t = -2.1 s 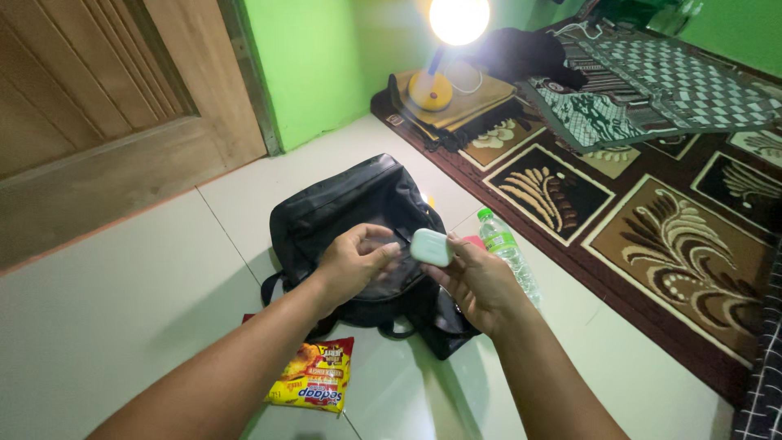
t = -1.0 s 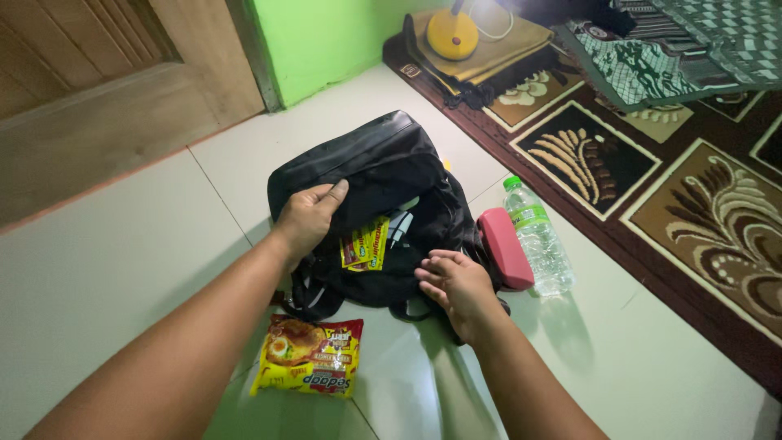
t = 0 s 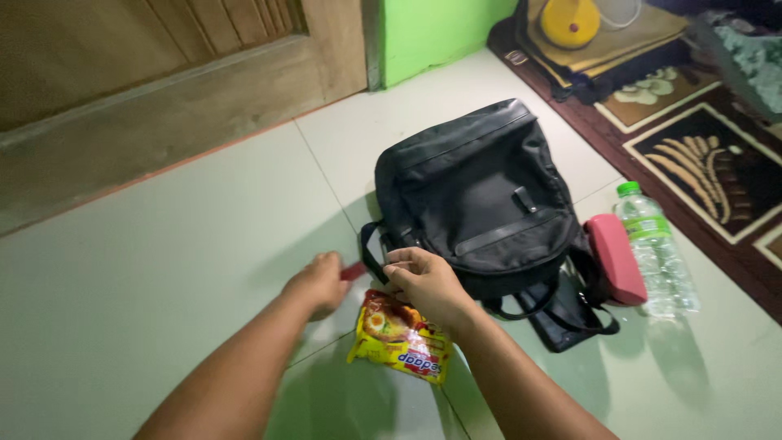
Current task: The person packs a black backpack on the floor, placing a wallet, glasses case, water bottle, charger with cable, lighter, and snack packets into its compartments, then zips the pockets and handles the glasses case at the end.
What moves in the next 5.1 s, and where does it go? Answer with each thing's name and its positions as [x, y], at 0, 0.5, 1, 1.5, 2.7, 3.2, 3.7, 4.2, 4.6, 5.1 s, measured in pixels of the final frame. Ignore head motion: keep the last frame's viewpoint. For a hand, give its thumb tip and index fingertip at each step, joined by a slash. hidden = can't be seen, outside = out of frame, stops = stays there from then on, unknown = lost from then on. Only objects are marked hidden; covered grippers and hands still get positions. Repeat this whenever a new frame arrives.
black backpack: [474, 202] [474, 202] [474, 202] [474, 202] [489, 197] [490, 196] [492, 197] [501, 160] [474, 139] [518, 167]
red lighter: [352, 271] [426, 202] outside outside [621, 272] hidden hidden hidden hidden hidden
left hand: [347, 285]/[336, 269] [422, 221]/[407, 206] [512, 190]/[509, 205] [528, 176]/[532, 194] [476, 165]/[463, 172] [515, 275]/[506, 263] [493, 305]/[509, 241] [446, 159]/[441, 138] [427, 111]/[419, 100] [507, 195]/[506, 165]
right hand: [388, 268]/[386, 261] [445, 216]/[443, 196] [714, 151]/[655, 204] [736, 188]/[690, 257] [602, 274]/[592, 274] [596, 293]/[585, 283] [582, 295]/[602, 276] [606, 287]/[613, 272] [486, 313]/[486, 290] [401, 310]/[392, 289]

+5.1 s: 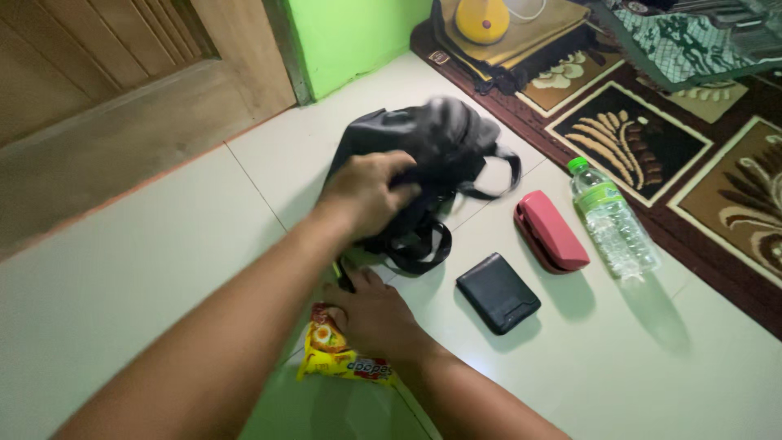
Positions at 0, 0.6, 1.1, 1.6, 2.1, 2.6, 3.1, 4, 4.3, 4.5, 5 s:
black backpack: [409, 165] [397, 194] [435, 196] stops
small black flashlight: [343, 275] [405, 285] [461, 160] [480, 175] [482, 167] [479, 170] [481, 181] [480, 202] [479, 206] [473, 209] [480, 221]
left hand: [415, 192]/[412, 165] [407, 231]/[410, 219] [478, 179]/[488, 184] [485, 162]/[500, 201] [491, 158]/[505, 190] [493, 154]/[512, 187] [496, 167]/[507, 198] [476, 201]/[479, 194] [472, 206]/[475, 193] [471, 208]/[475, 201] [469, 222]/[486, 212]
right hand: [335, 313]/[327, 295] [405, 276]/[410, 271] [484, 208]/[504, 163] [503, 226]/[486, 183] [510, 220]/[496, 176] [532, 210]/[514, 180] [533, 225]/[521, 192] [538, 221]/[518, 215] [535, 223]/[520, 225] [528, 229]/[513, 230] [530, 237]/[502, 224]

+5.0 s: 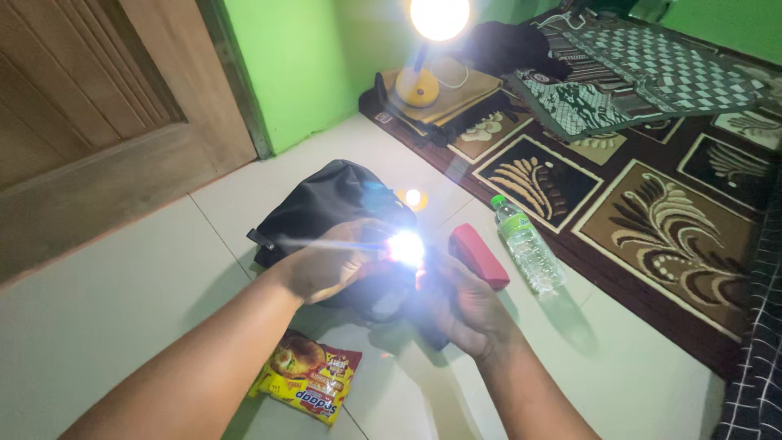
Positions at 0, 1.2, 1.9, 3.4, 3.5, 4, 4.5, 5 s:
black backpack: [332, 220] [338, 225] [337, 231] [324, 238] [326, 239] [328, 242] [327, 241] [327, 235]
small black flashlight: [401, 248] [448, 259] hidden hidden hidden hidden hidden hidden
left hand: [389, 248]/[404, 240] [380, 276]/[366, 243] [315, 198]/[321, 204] [289, 283]/[281, 284] [293, 286]/[287, 286] [294, 270]/[289, 293] [266, 248]/[258, 259] [356, 305]/[348, 299]
right hand: [439, 257]/[418, 249] [467, 258]/[465, 265] [365, 254]/[364, 243] [350, 274]/[365, 270] [302, 295]/[307, 278] [291, 288]/[305, 299] [370, 284]/[375, 293] [354, 307]/[368, 307]

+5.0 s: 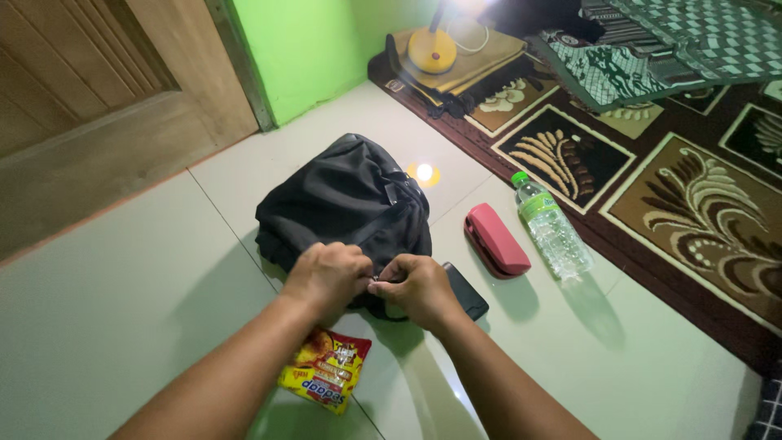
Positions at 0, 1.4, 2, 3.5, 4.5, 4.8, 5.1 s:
black backpack: [346, 214] [342, 224] [338, 237] [346, 223] [367, 240] [345, 234] [345, 234]
left hand: [373, 285]/[364, 278] [385, 269]/[375, 258] [369, 278]/[360, 281] [398, 278]/[377, 259] [351, 174]/[343, 192] [455, 201]/[450, 189] [522, 214]/[523, 207]
right hand: [371, 287]/[385, 288] [419, 198]/[420, 203] [412, 235]/[428, 207] [403, 292]/[405, 287] [392, 263]/[391, 268] [494, 226]/[493, 225] [557, 237]/[579, 219]

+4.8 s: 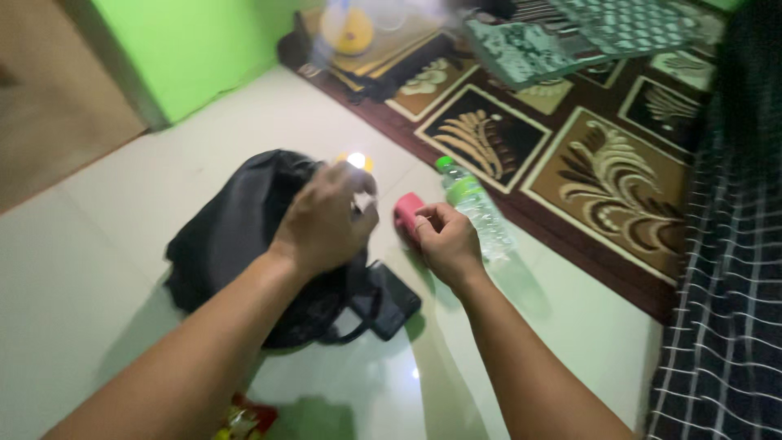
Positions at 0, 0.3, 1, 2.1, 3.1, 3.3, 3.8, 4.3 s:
black backpack: [257, 244] [257, 244] [257, 244] [260, 239] [276, 253] [286, 244] [270, 263] [255, 255]
clear water bottle with green cap: [474, 208] [476, 201] [463, 195] [369, 262] hidden hidden hidden hidden
left hand: [369, 201]/[363, 188] [443, 205]/[446, 197] [447, 187]/[438, 186] [297, 301]/[291, 251] [235, 209]/[248, 220] [241, 196]/[265, 205] [228, 214]/[210, 183] [402, 261]/[398, 258]
right hand: [418, 220]/[419, 218] [483, 223]/[503, 203] [479, 224]/[461, 216] [381, 265]/[352, 266] [263, 253]/[252, 230] [217, 280]/[215, 259] [340, 239]/[326, 231] [420, 250]/[447, 238]

